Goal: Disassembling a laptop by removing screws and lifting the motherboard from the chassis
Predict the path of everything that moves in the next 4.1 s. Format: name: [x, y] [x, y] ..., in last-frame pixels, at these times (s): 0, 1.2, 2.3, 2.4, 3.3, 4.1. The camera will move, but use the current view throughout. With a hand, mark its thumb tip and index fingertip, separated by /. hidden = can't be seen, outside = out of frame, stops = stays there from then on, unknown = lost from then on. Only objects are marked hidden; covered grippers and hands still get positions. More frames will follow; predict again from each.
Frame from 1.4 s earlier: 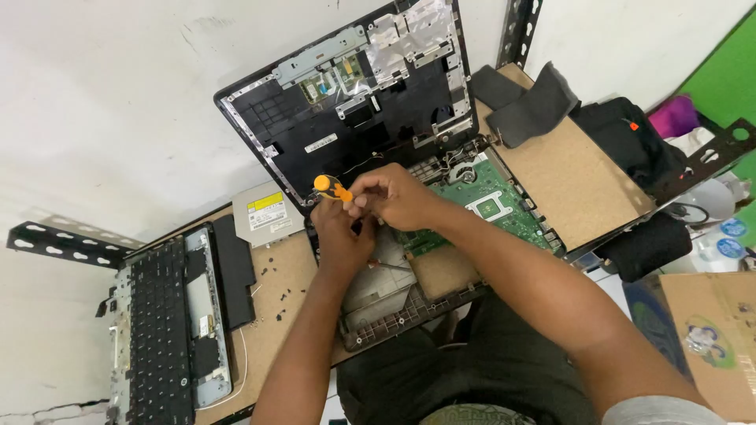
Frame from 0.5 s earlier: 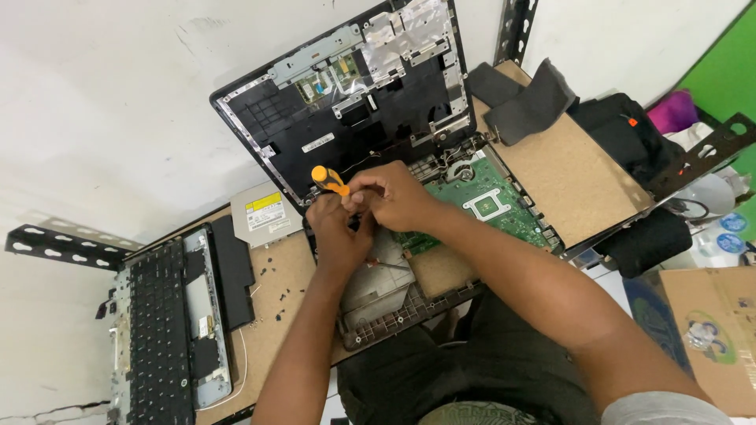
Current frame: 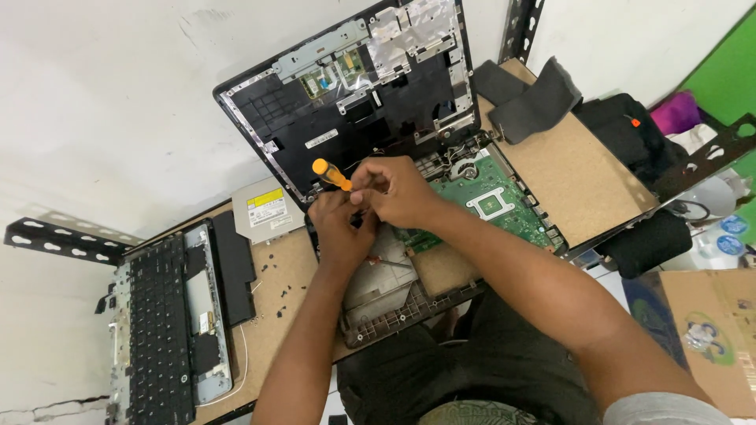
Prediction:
orange and black screwdriver: [338, 178] [345, 164] [365, 135] [370, 132] [383, 121] [374, 125]
left hand: [371, 209]/[365, 214] [375, 211]/[374, 210] [378, 218]/[379, 213] [378, 218]/[376, 214] [288, 316]/[289, 305] [300, 322]/[297, 306]
right hand: [346, 187]/[350, 187] [354, 181]/[355, 185] [364, 170]/[364, 166] [366, 167]/[365, 164] [372, 159]/[380, 159] [367, 163]/[377, 163]

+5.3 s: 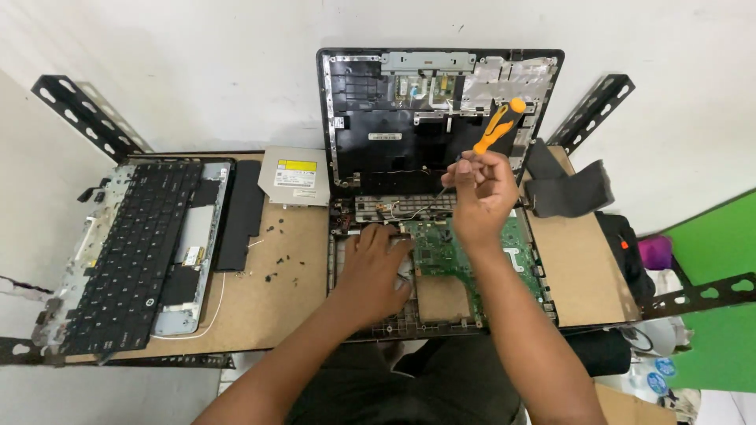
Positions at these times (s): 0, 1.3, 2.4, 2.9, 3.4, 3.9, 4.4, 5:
orange and black screwdriver: [493, 132] [609, 121] [532, 200] [543, 208] [527, 214] [522, 212] [469, 209] [463, 205]
green laptop motherboard: [506, 260] [474, 263] [486, 263] [484, 262] [484, 262] [483, 265] [480, 265] [476, 264]
left hand: [405, 284]/[408, 248] [426, 278]/[427, 265] [430, 279]/[428, 262] [437, 284]/[433, 269] [437, 292]/[437, 273] [436, 284]/[434, 268] [433, 286]/[431, 272] [427, 290]/[428, 272]
right hand: [469, 160]/[467, 156] [562, 151]/[559, 143] [531, 227]/[532, 227] [533, 234]/[542, 237] [534, 241]/[541, 237] [529, 230]/[542, 239] [477, 223]/[474, 223] [474, 217]/[471, 212]

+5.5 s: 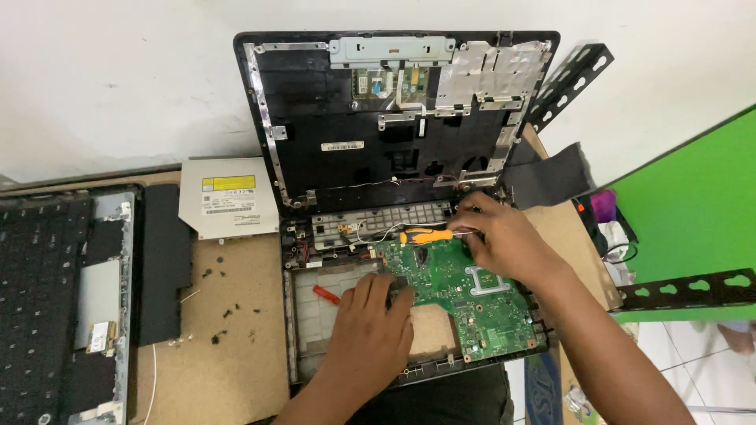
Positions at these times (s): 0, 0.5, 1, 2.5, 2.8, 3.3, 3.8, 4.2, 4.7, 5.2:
orange and black screwdriver: [433, 236] [426, 229] [429, 218] [428, 211] [426, 210] [427, 211] [447, 205] [524, 226] [514, 236] [511, 233]
left hand: [407, 320]/[410, 293] [404, 313]/[399, 285] [403, 313]/[402, 289] [403, 312]/[393, 309] [403, 313]/[390, 312] [406, 317]/[394, 316] [410, 315]/[399, 313] [419, 319]/[406, 317] [420, 320]/[407, 320] [413, 320]/[407, 302]
right hand: [464, 234]/[449, 229] [467, 237]/[452, 235] [459, 232]/[454, 232] [451, 235]/[449, 232] [451, 234]/[449, 230] [457, 234]/[452, 232] [483, 233]/[479, 224] [551, 266]/[553, 258] [534, 275]/[532, 267] [537, 274]/[533, 262]

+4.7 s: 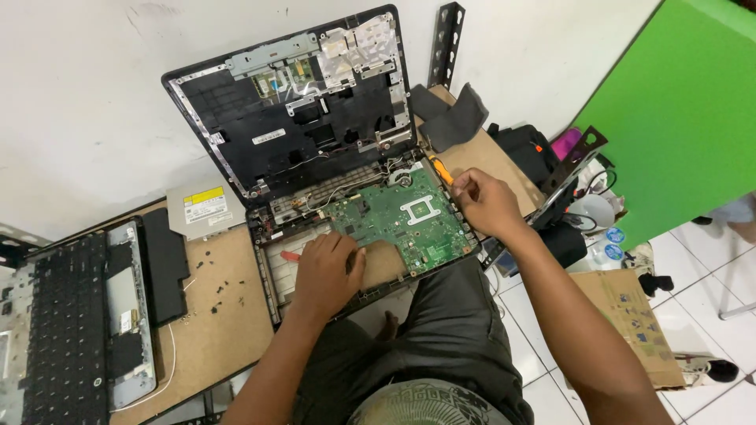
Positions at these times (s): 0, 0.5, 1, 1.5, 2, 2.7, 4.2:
left hand: [364, 250]/[355, 253] [361, 252]/[351, 239] [358, 249]/[348, 229] [379, 240]/[373, 202] [385, 242]/[399, 185] [384, 239]/[407, 189] [362, 247]/[363, 200]

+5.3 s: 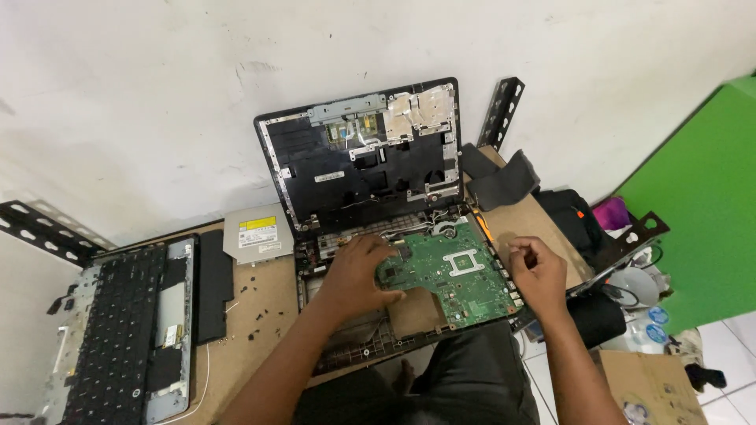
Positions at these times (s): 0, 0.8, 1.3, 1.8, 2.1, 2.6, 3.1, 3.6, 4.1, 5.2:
left hand: [401, 292]/[397, 252] [367, 360]/[353, 328] [356, 358]/[337, 331] [360, 359]/[342, 333] [363, 357]/[346, 335] [348, 362]/[331, 337] [309, 366]/[306, 345] [314, 371]/[307, 349] [319, 365]/[313, 344] [315, 351]/[310, 333]
right hand: [519, 250]/[512, 244] [522, 249]/[517, 244] [516, 272]/[509, 267] [516, 270]/[509, 267] [516, 266]/[510, 263] [530, 265]/[519, 267] [524, 301]/[519, 281] [521, 308]/[522, 276] [515, 298]/[518, 279] [539, 276]/[542, 267]

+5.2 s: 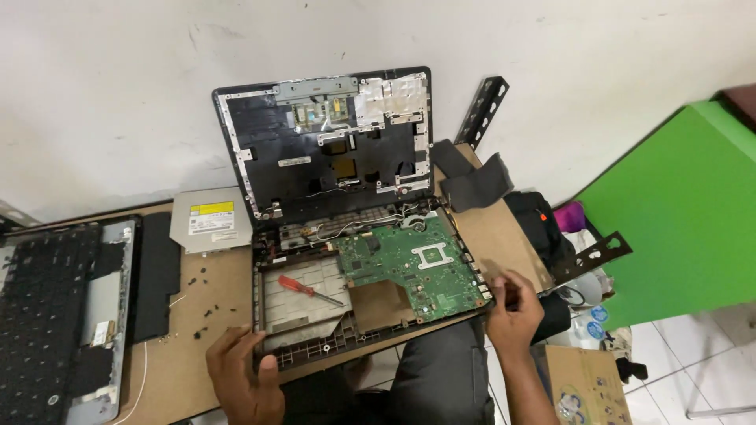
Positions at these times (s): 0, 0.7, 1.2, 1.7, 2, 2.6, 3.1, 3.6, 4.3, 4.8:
left hand: [266, 355]/[262, 334] [282, 344]/[262, 326] [284, 342]/[262, 327] [282, 346]/[264, 329] [281, 346]/[261, 330] [287, 343]/[263, 328] stops
right hand: [499, 279]/[502, 270] [546, 228]/[573, 214] [529, 236]/[544, 227] [528, 234]/[537, 229] [526, 235]/[535, 233] [525, 231]/[532, 228] [520, 235]/[526, 232] stops

